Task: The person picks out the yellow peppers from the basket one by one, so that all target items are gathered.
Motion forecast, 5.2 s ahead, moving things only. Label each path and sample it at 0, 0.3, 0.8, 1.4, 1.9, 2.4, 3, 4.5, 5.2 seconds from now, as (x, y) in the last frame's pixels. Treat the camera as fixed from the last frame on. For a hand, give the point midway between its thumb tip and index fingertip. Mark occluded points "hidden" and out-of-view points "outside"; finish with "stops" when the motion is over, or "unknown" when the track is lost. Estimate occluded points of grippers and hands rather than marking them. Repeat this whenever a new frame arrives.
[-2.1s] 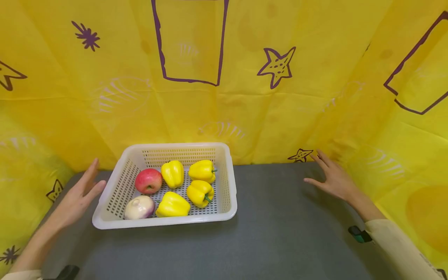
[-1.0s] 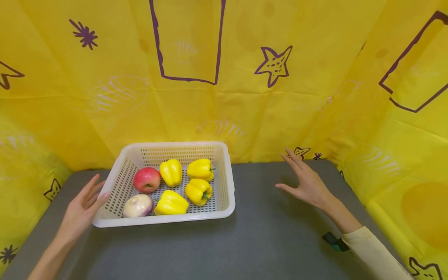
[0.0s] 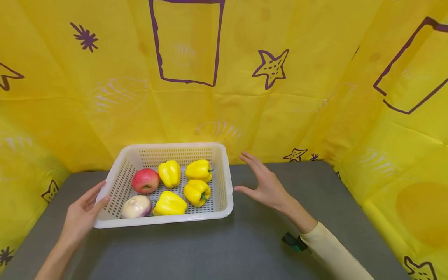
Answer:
yellow bell pepper: (197, 193) (197, 193) (197, 193) (197, 193) (194, 191) (194, 191) (191, 192) (188, 189) (202, 179)
right hand: (235, 174) (221, 177) (198, 185) (193, 191) (193, 194) (194, 193) (189, 193) (185, 190) (197, 179)

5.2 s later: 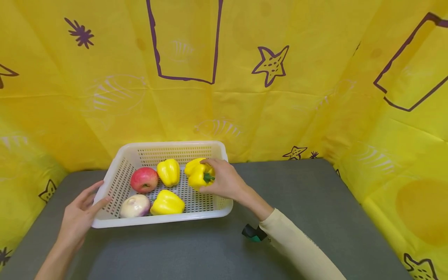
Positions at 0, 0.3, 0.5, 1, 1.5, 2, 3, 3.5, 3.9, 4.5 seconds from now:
yellow bell pepper: (201, 177) (211, 173) (219, 168) (239, 157) (250, 158) (252, 163) stops
right hand: (197, 177) (207, 171) (215, 167) (235, 156) (246, 156) (247, 162) (250, 160) (247, 143) (232, 138) (210, 147)

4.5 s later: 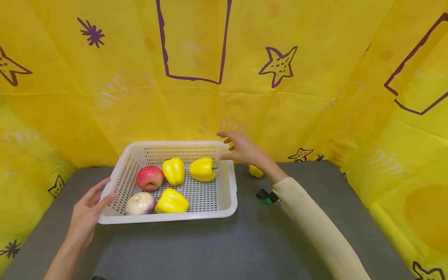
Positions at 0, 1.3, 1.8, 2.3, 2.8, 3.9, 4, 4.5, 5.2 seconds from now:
yellow bell pepper: (202, 170) (201, 170) (201, 170) (199, 167) (202, 165) (230, 152) (236, 151) (255, 151) (280, 153)
right hand: (215, 147) (201, 167) (201, 168) (201, 167) (201, 165) (228, 152) (234, 151) (254, 151) (279, 151)

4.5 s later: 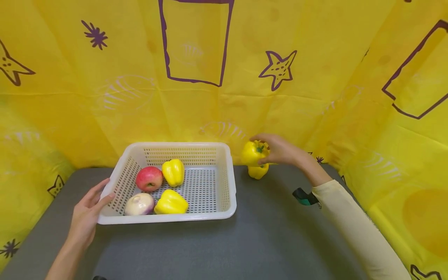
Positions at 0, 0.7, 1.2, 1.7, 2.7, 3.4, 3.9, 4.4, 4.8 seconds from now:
yellow bell pepper: (255, 153) (279, 155) (281, 162) stops
right hand: (253, 153) (278, 153) (281, 160) (280, 162) (268, 144) (230, 142) (216, 149) (199, 160) (176, 175)

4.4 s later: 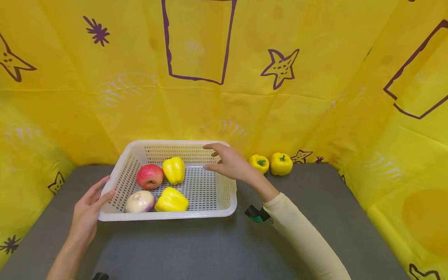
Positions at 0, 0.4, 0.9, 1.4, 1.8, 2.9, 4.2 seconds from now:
yellow bell pepper: (171, 201) (171, 201) (171, 201) (163, 202) (164, 202) (186, 185) (219, 171)
right hand: (200, 158) (177, 173) (157, 189) (153, 201) (157, 200) (181, 185) (216, 171)

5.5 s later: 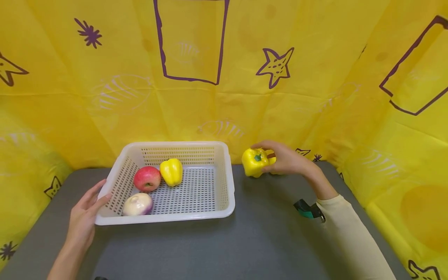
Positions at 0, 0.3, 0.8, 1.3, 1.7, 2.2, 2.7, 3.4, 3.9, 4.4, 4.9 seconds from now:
yellow bell pepper: (255, 162) (269, 158) (292, 156) (307, 156) (301, 163) stops
right hand: (255, 160) (270, 157) (295, 154) (308, 153) (302, 160) (302, 162) (304, 154) (271, 134) (247, 132) (227, 130) (205, 131)

